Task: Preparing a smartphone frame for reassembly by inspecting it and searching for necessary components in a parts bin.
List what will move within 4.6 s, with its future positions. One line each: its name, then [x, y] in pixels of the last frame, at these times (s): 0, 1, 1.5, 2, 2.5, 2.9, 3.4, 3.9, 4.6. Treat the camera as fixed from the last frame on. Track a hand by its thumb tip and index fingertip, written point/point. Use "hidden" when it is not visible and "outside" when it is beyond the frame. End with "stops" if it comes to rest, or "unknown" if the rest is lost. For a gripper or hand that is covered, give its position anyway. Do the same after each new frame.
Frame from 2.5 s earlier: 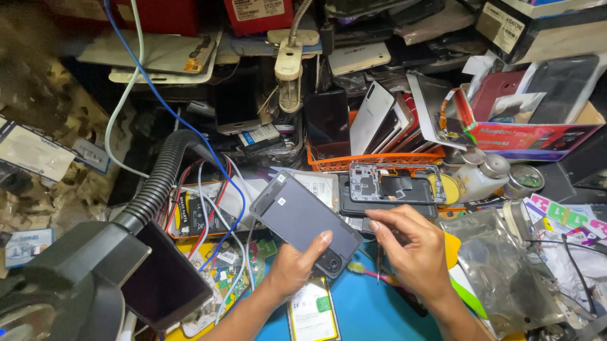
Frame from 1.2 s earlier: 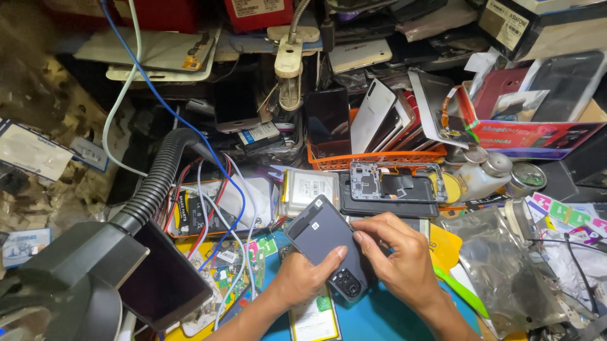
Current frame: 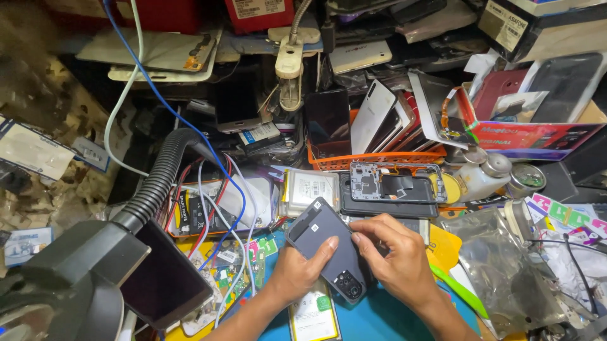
gray phone back cover: [331, 250] [352, 281] [344, 286] [340, 282] [339, 283] [339, 270] [327, 202] [347, 215] [311, 208]
left hand: [334, 240]/[337, 237] [355, 268]/[356, 263] [345, 245]/[355, 248] [335, 237]/[334, 258] [333, 235]/[323, 258] [322, 226]/[334, 243] [296, 214]/[281, 196] [348, 253]/[351, 233] [326, 229]/[335, 229]
right hand: [356, 235]/[351, 227] [362, 232]/[357, 229] [362, 231]/[359, 220] [371, 226]/[358, 216] [368, 231]/[366, 235] [386, 213]/[377, 225] [360, 241]/[379, 258] [378, 224]/[375, 229] [363, 238]/[346, 210]

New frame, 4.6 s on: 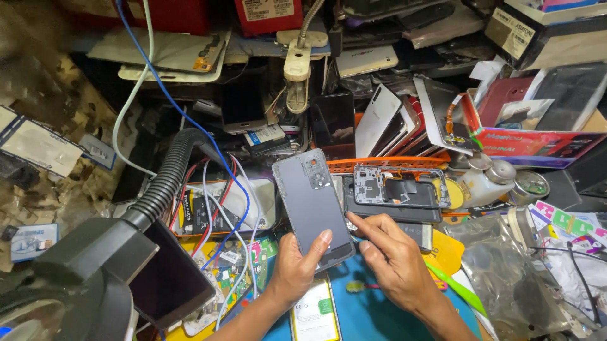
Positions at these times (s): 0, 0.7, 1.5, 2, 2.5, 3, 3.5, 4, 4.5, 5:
gray phone back cover: [314, 210] [310, 215] [317, 218] [316, 231] [307, 230] [299, 225] [302, 224] [347, 266] [352, 274] [348, 272]
left hand: [328, 232]/[337, 232] [335, 240]/[328, 262] [340, 246]/[344, 256] [339, 251]/[342, 259] [332, 243]/[333, 252] [326, 239]/[329, 244] [327, 238]/[331, 244] [357, 286]/[360, 274] [356, 298]/[360, 286] [353, 298]/[352, 284]
right hand: [365, 241]/[348, 213] [357, 240]/[352, 233] [360, 239]/[354, 232] [360, 239]/[353, 236] [372, 230]/[368, 226] [361, 240]/[358, 238] [364, 236]/[358, 231] [376, 230]/[371, 215] [381, 224]/[377, 221] [387, 218]/[377, 216]

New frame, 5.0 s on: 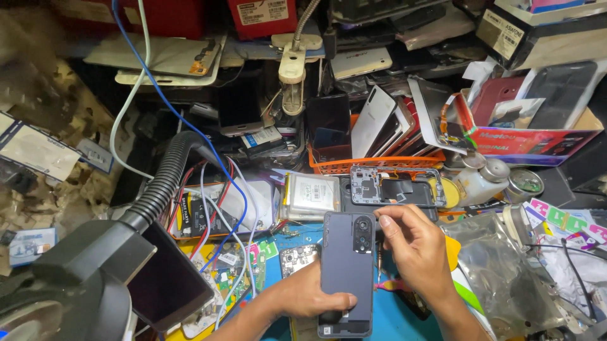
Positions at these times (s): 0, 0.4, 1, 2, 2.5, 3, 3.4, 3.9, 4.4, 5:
gray phone back cover: [347, 274] [321, 238] [281, 212] [309, 235] [308, 238] [318, 244] [325, 248] [399, 210] [395, 202] [399, 201]
hollow gray phone midframe: [396, 187] [396, 187] [396, 187] [399, 188] [330, 220] [314, 233] [319, 237] [388, 203] stops
left hand: [352, 300]/[351, 286] [328, 237]/[334, 242] [298, 215]/[302, 189] [331, 239]/[338, 233] [318, 261]/[353, 236] [332, 247]/[328, 278] [329, 241]/[320, 283] [309, 226]/[316, 193] [295, 214]/[310, 195] [299, 215]/[310, 197]
right hand: [385, 219]/[376, 217] [351, 249]/[348, 251] [327, 305]/[335, 282] [426, 217]/[424, 210] [349, 269]/[347, 255] [320, 282]/[327, 262] [331, 288]/[355, 226] [410, 248]/[421, 184] [418, 225]/[397, 173] [394, 252]/[392, 237]

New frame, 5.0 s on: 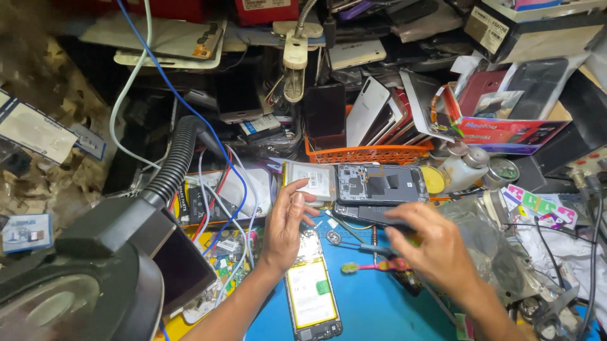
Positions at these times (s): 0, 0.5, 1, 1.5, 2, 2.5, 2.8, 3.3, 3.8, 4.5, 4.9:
phone chassis with yellow-edged battery: [310, 285] [311, 285] [312, 280] [326, 281] [361, 249] [352, 242] [352, 240] [359, 227] [337, 254] [341, 258] [321, 229]
left hand: [299, 198]/[308, 182] [295, 195]/[305, 181] [297, 195]/[307, 181] [287, 192]/[303, 178] [351, 238]/[355, 233] [343, 232]/[346, 234] [343, 229]/[348, 226] [342, 233]/[332, 195] [347, 248]/[356, 234] [350, 251]/[358, 239] [326, 221]/[341, 198]
right hand: [389, 232]/[386, 218] [304, 299]/[330, 255] [303, 321]/[318, 259] [333, 318]/[332, 273] [395, 260]/[363, 243] [368, 257]/[352, 241] [370, 259]/[369, 243] [374, 253]/[380, 242] [361, 240]/[362, 220] [359, 235]/[357, 222] [318, 270]/[343, 211]

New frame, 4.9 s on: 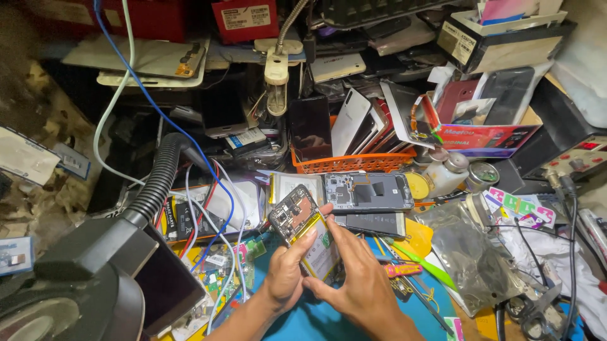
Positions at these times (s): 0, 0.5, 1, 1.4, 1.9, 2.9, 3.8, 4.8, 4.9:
phone chassis with yellow-edged battery: [309, 239] [311, 241] [328, 261] [383, 210] [366, 188] [376, 185] [381, 183] [367, 187] [368, 186]
opened phone with black battery: [369, 224] [369, 224] [369, 224] [369, 224] [369, 224] [399, 223] [396, 247] [333, 321] [332, 320]
left hand: [313, 231]/[329, 207] [309, 229]/[325, 203] [328, 244]/[340, 254] [327, 240]/[331, 219] [324, 239]/[326, 220] [336, 239]/[348, 217] [334, 246]/[358, 234] outside/[322, 318] outside/[323, 320]
right hand: [308, 280]/[331, 220] [324, 262]/[332, 220] [367, 258]/[330, 245] [397, 239]/[378, 194] [389, 207]/[358, 173] [390, 209]/[370, 175] [395, 204]/[378, 173] [384, 209]/[368, 169] [383, 211]/[368, 171]

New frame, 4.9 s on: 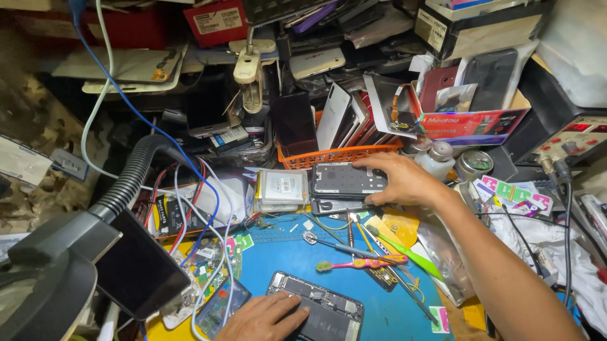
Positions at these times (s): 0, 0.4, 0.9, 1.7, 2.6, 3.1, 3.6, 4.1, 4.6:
phone chassis with yellow-edged battery: [353, 179] [359, 171] [377, 161] [366, 164] [341, 181] [346, 182] stops
black phone case: hidden [356, 183] [371, 171] [362, 174] hidden hidden hidden hidden hidden
phone screen with silver backing: [341, 206] [352, 202] [366, 197] [378, 230] [333, 313] [341, 302] stops
left hand: outside/[309, 310] [340, 238]/[340, 201] [356, 211]/[341, 189] [357, 256]/[370, 206] [325, 326]/[338, 290] unknown
right hand: [369, 203]/[354, 164] [376, 193]/[367, 155] [390, 184]/[385, 145] [379, 188]/[376, 152] [358, 202]/[342, 170] [456, 124]/[450, 105] outside outside outside

